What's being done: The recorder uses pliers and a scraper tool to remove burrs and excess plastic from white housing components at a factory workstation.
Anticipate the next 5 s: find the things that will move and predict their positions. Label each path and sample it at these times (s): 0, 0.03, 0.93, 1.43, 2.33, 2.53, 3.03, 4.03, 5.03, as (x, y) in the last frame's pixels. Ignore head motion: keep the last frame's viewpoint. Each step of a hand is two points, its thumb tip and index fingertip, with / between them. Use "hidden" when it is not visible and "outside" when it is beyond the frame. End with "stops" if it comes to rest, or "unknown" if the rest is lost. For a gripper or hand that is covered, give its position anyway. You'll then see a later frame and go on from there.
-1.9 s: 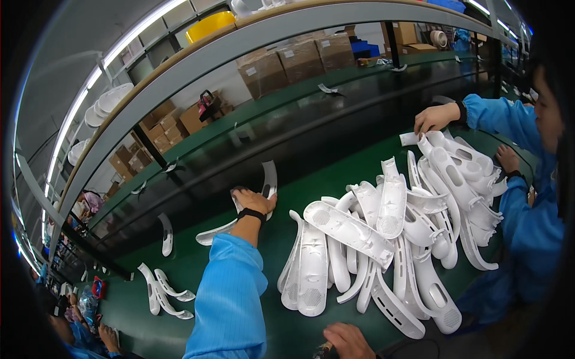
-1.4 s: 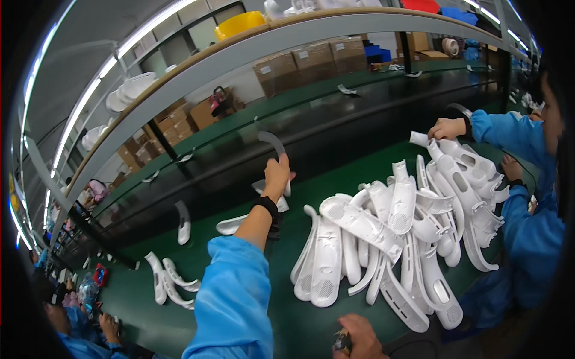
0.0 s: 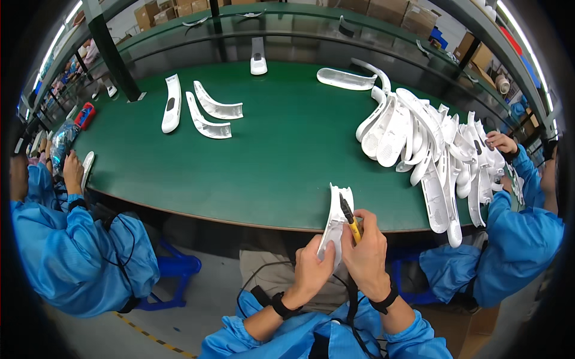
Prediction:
white curved housing with oval slot: (336, 224) (337, 224) (340, 227) (340, 226) (341, 226) (341, 225) (342, 224) (358, 246) (335, 220)
yellow-handled pliers and scraper: (350, 218) (351, 218) (377, 225) (364, 231) (384, 246) (377, 238) (386, 245) (411, 244) (369, 256)
left hand: (332, 241)/(331, 240) (332, 241)/(331, 240) (334, 233)/(333, 239) (334, 233)/(333, 240) (333, 235)/(331, 238) (333, 233)/(331, 236) (334, 233)/(331, 236) (324, 249)/(326, 240) (331, 234)/(326, 242)
right hand: (345, 229)/(356, 214) (345, 230)/(356, 215) (351, 230)/(354, 219) (343, 230)/(344, 219) (350, 236)/(357, 227) (347, 235)/(354, 224) (350, 235)/(357, 227) (393, 248)/(391, 249) (351, 250)/(354, 240)

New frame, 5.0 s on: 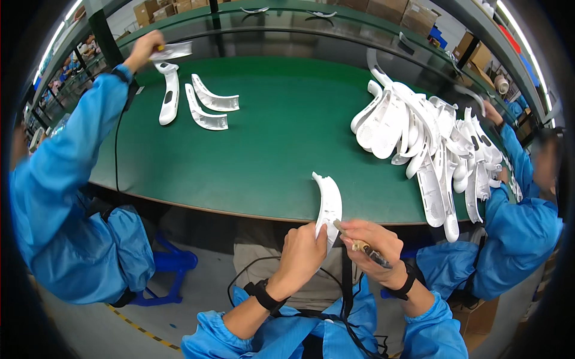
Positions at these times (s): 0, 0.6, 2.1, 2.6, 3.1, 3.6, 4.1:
white curved housing with oval slot: (329, 213) (333, 213) (330, 211) (328, 217) (331, 265) (328, 263) (315, 214)
yellow-handled pliers and scraper: (363, 248) (366, 278) (362, 250) (375, 247) (387, 262) (380, 267) (371, 244)
left hand: (325, 226)/(320, 235) (327, 227)/(320, 237) (326, 227)/(321, 235) (326, 220)/(322, 227) (315, 246)/(325, 240) (325, 249)/(329, 239) (318, 231)/(316, 228)
right hand: (344, 242)/(348, 231) (349, 267)/(354, 257) (352, 244)/(351, 236) (354, 239)/(352, 235) (350, 283)/(347, 260) (341, 275)/(339, 257) (336, 254)/(340, 225)

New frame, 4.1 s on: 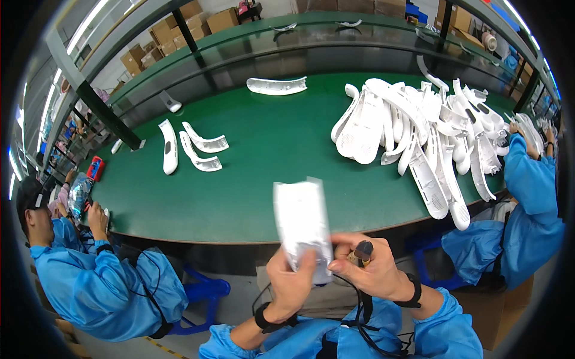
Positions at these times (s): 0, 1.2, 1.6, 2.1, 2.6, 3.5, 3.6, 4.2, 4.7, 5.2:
white curved housing with oval slot: (304, 233) (325, 243) (324, 246) (323, 246) (325, 244) (326, 244) (326, 245) (326, 241) (324, 235) (322, 235)
yellow-handled pliers and scraper: (361, 254) (401, 199) (363, 239) (344, 249) (345, 256) (331, 228) (334, 225) (359, 220) (361, 253) (353, 251)
left hand: (311, 249)/(310, 245) (318, 246)/(325, 247) (317, 240)/(324, 246) (319, 240)/(326, 247) (319, 240)/(326, 248) (317, 242)/(322, 248) (317, 242)/(322, 248) (314, 242)/(314, 245) (316, 235)/(305, 241) (314, 233)/(304, 239)
right hand: (326, 268)/(328, 240) (391, 209)/(374, 187) (345, 246)/(341, 234) (333, 257)/(320, 243) (326, 252)/(315, 242) (321, 231)/(317, 222) (320, 231)/(316, 223) (333, 229)/(329, 222) (342, 251)/(339, 241) (337, 249)/(331, 240)

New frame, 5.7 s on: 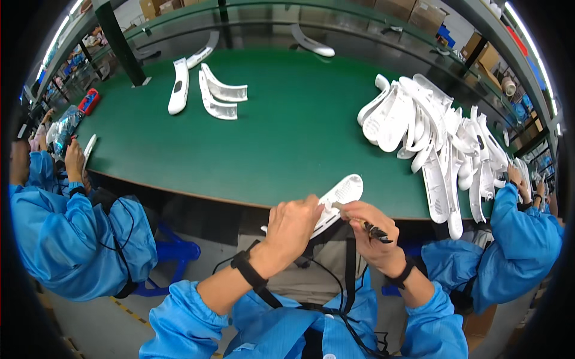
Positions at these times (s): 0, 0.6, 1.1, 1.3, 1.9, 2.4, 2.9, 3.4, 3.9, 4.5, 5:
white curved housing with oval slot: (327, 211) (325, 213) (327, 250) (319, 258) (280, 277) (344, 73) (396, 12) (365, 55) stops
white curved housing with oval slot: (312, 44) (312, 44) (312, 44) (312, 44) (312, 44) (312, 44) (312, 44) (412, 48) (439, 29) (351, 199) (315, 225)
yellow-handled pliers and scraper: (369, 228) (391, 243) (410, 249) (407, 258) (353, 295) (440, 216) (412, 200) (408, 201) (404, 203) (389, 206) (389, 221)
left hand: (322, 208)/(308, 213) (321, 208)/(307, 211) (322, 250)/(338, 238) (322, 258)/(337, 253) (298, 263)/(292, 278) (303, 89)/(295, 88) (341, 52)/(339, 44) (389, 83)/(392, 72) (386, 68)/(404, 43) (323, 227)/(322, 197) (312, 222)/(316, 222)
right hand: (350, 223)/(350, 214) (352, 219)/(353, 212) (387, 251)/(391, 230) (382, 258)/(382, 238) (333, 306)/(322, 274) (409, 210)/(417, 190) (388, 191)/(397, 172) (390, 192)/(394, 175) (388, 189)/(386, 180) (353, 211)/(349, 205) (380, 237)/(381, 223)

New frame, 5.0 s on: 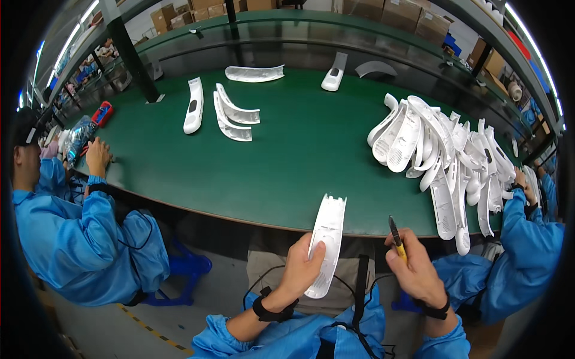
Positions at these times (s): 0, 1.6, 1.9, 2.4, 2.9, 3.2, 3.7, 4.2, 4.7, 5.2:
white curved housing with oval slot: (326, 244) (328, 231) (330, 232) (321, 237) (325, 235) (324, 235) (322, 234) (322, 237) (324, 238) (323, 232)
yellow-handled pliers and scraper: (397, 241) (352, 233) (360, 229) (380, 236) (356, 281) (349, 259) (352, 255) (352, 247) (351, 247) (373, 253)
right hand: (388, 256)/(390, 242) (366, 239)/(378, 237) (363, 240)/(378, 231) (361, 236)/(358, 224) (339, 274)/(331, 265) (343, 263)/(328, 251) (338, 253)/(321, 239) (335, 250)/(318, 237) (335, 248)/(322, 234) (337, 252)/(331, 239)

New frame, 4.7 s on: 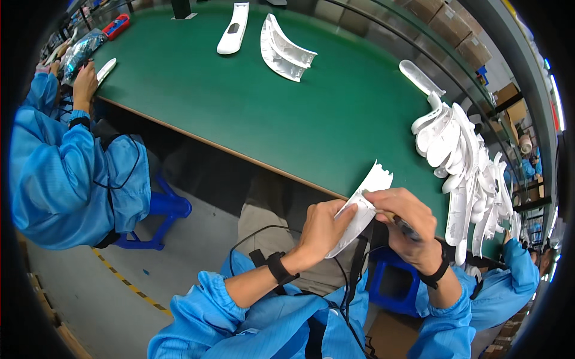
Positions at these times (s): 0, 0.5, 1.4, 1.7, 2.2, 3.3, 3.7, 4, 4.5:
white curved housing with oval slot: (359, 208) (362, 201) (370, 203) (374, 200) (374, 202) (365, 206) stops
yellow-handled pliers and scraper: (402, 225) (422, 236) (443, 253) (410, 259) (387, 282) (384, 268) (387, 269) (386, 265) (405, 257)
left hand: (353, 205)/(349, 213) (352, 204)/(347, 206) (350, 215)/(349, 210) (354, 213)/(350, 211) (353, 217)/(352, 212) (365, 213)/(356, 218) stops
right hand: (378, 221)/(379, 204) (383, 227)/(388, 212) (428, 244)/(431, 233) (397, 246)/(401, 235) (369, 270)/(385, 266) (375, 254)/(383, 249) (377, 263)/(386, 261) (375, 251)/(385, 244) (387, 243)/(397, 233)

